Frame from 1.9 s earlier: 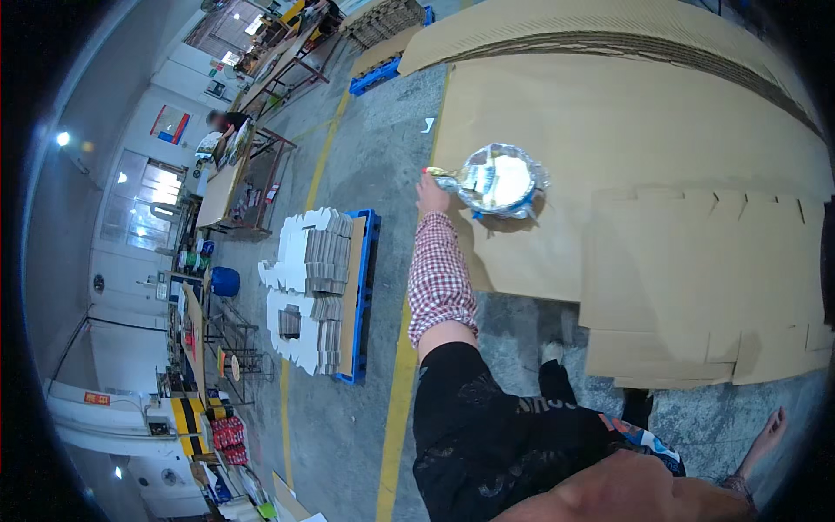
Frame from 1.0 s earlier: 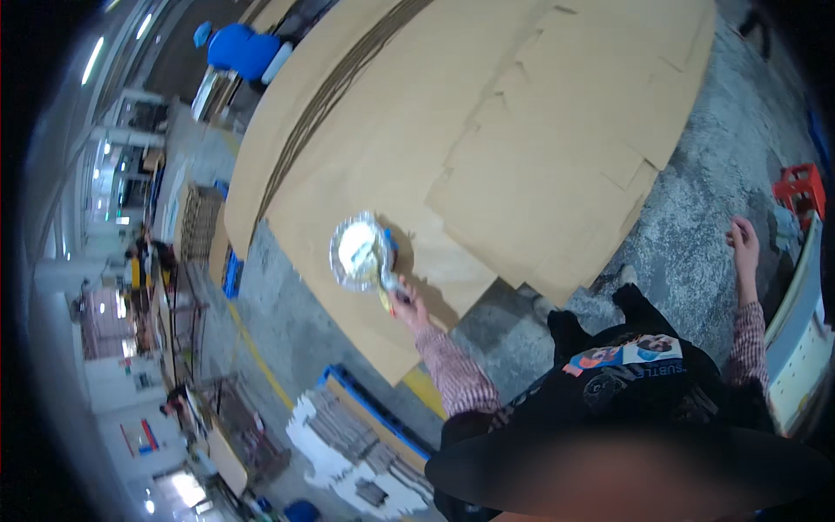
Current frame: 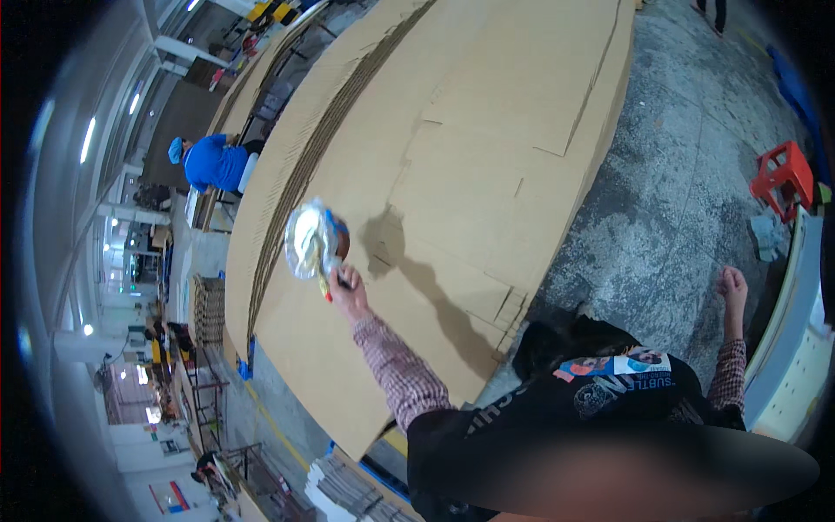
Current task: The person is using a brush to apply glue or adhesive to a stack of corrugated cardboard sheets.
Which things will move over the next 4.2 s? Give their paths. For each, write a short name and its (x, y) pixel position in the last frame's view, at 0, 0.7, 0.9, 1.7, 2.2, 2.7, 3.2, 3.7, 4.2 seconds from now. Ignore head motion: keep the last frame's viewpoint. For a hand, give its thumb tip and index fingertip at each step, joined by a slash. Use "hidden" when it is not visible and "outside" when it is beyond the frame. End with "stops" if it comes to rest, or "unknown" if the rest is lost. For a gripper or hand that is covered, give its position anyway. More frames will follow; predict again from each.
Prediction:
plastic-lined glue pot with handle: (316, 240) (427, 41) (433, 46) (429, 62) stops
red-tipped glue brush: (318, 264) (433, 38) (436, 46) (436, 50) (436, 50) (436, 50) (436, 50) (424, 83) (424, 86)
left hand: (330, 268)/(336, 262) (441, 48)/(443, 49) (443, 57)/(446, 58) (419, 80)/(428, 90) (510, 21)/(502, 24) (508, 24)/(507, 36) (566, 27)/(545, 15) (569, 63)/(539, 74) (566, 61)/(538, 74)
right hand: (726, 271)/(722, 270) (682, 78)/(678, 82) (675, 77)/(671, 82) unknown

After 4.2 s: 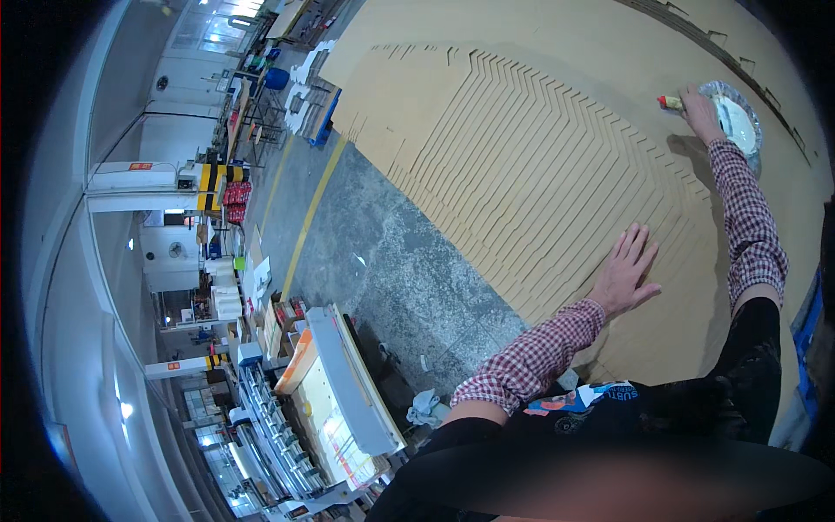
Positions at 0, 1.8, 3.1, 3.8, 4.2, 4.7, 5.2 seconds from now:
red-tipped glue brush: (688, 106) hidden (446, 137) (551, 163) (468, 84) (607, 142) (436, 96)
left hand: (658, 290)/(653, 244) (424, 165)/(422, 154) (416, 144)/(408, 137) stops

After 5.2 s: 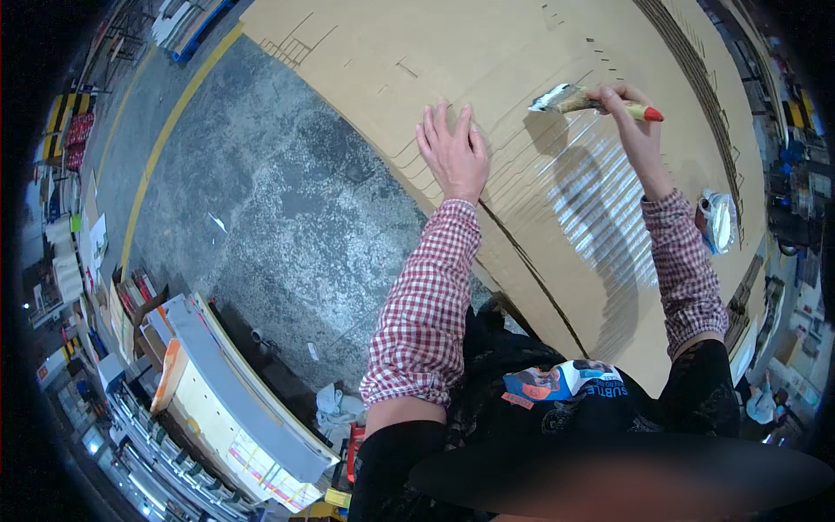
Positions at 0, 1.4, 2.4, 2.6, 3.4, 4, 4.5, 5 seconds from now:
red-tipped glue brush: (591, 102) (564, 145) (598, 117) (606, 116) (618, 84) (626, 94) (644, 155) (650, 117)
left hand: (474, 130)/(469, 108) (468, 137)/(470, 109) (465, 139)/(469, 109) (463, 139)/(467, 109) (458, 141)/(466, 111) (456, 140)/(464, 111) (459, 138)/(462, 109) (508, 207)/(475, 181)
right hand: (611, 102)/(603, 105) (574, 149)/(576, 154) (604, 103)/(599, 109) (614, 94)/(608, 103) (638, 75)/(631, 82) (644, 85)/(641, 95) (639, 124)/(639, 132) (662, 109)/(657, 117)

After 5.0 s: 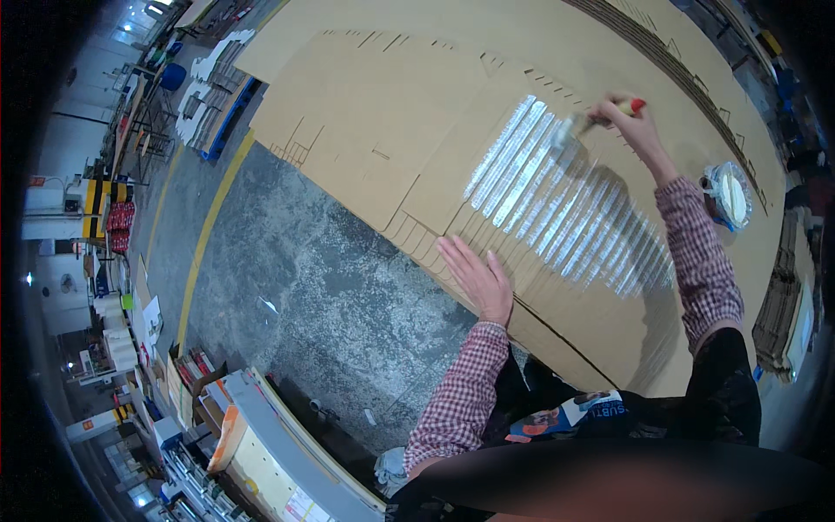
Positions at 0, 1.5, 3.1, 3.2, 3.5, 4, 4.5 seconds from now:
red-tipped glue brush: (595, 121) (601, 214) (554, 233) (562, 236) (562, 239) (616, 159) (656, 190)
left hand: (490, 252)/(454, 237) (489, 248)/(453, 233) (549, 294)/(515, 281) (549, 294)/(514, 280) (546, 296)/(514, 281) (539, 294)/(509, 281) unknown
right hand: (603, 108)/(602, 118) (588, 191)/(598, 198) (548, 216)/(557, 218) (550, 220)/(560, 221) (559, 226)/(570, 226) (622, 145)/(620, 148) (663, 172)/(662, 176)

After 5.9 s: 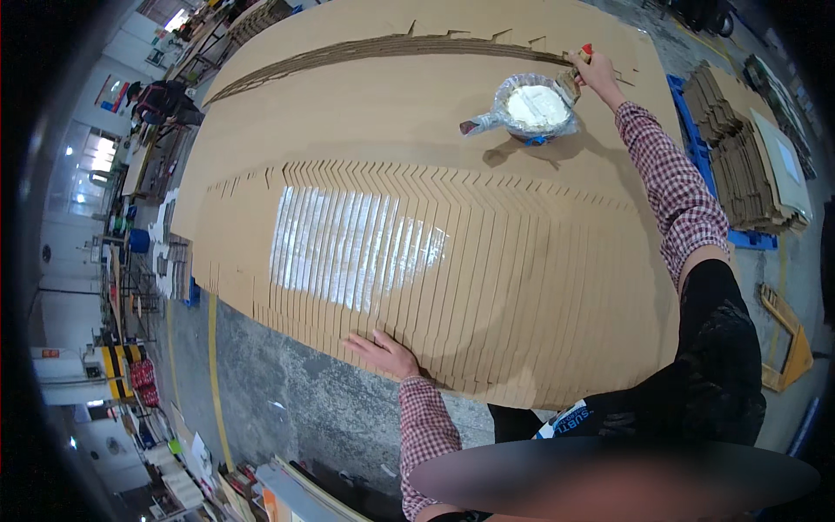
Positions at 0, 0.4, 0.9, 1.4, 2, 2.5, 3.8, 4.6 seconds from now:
red-tipped glue brush: (574, 77) (553, 91) (559, 81) (573, 98) (546, 315) (496, 246) (457, 306) (384, 307)
right hand: (568, 52)/(576, 66) (543, 70)/(556, 71) (555, 53)/(559, 61) (593, 73)/(583, 78) (544, 311)/(554, 307) (491, 233)/(498, 233) (426, 294)/(449, 290) (380, 306)/(394, 297)

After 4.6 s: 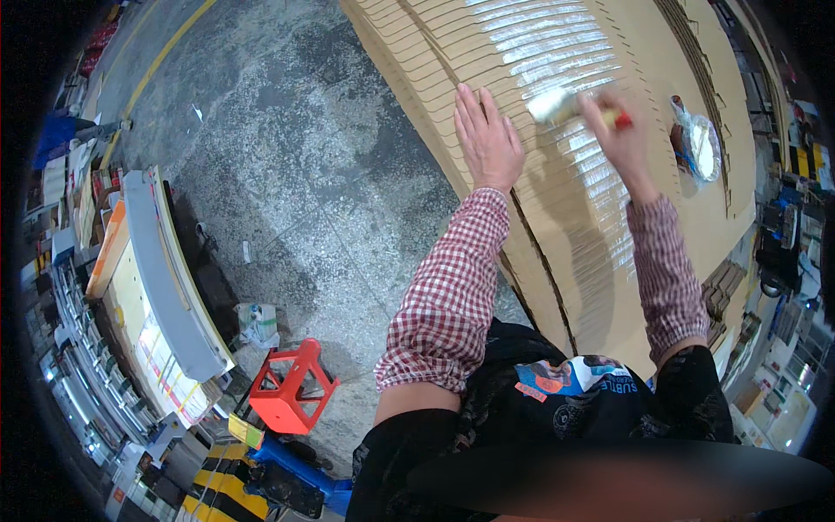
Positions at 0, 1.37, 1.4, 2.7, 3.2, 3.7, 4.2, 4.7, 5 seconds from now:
red-tipped glue brush: (578, 108) (614, 73) (608, 72) (651, 98) (664, 143) (670, 173) (703, 137) (644, 117) (634, 64)
right hand: (585, 105)/(595, 115) (641, 84)/(633, 92) (628, 76)/(623, 85) (669, 88)/(663, 94) (679, 134)/(674, 140) (685, 166)/(682, 172) (735, 153)/(720, 139) (651, 91)/(647, 99) (652, 55)/(651, 66)

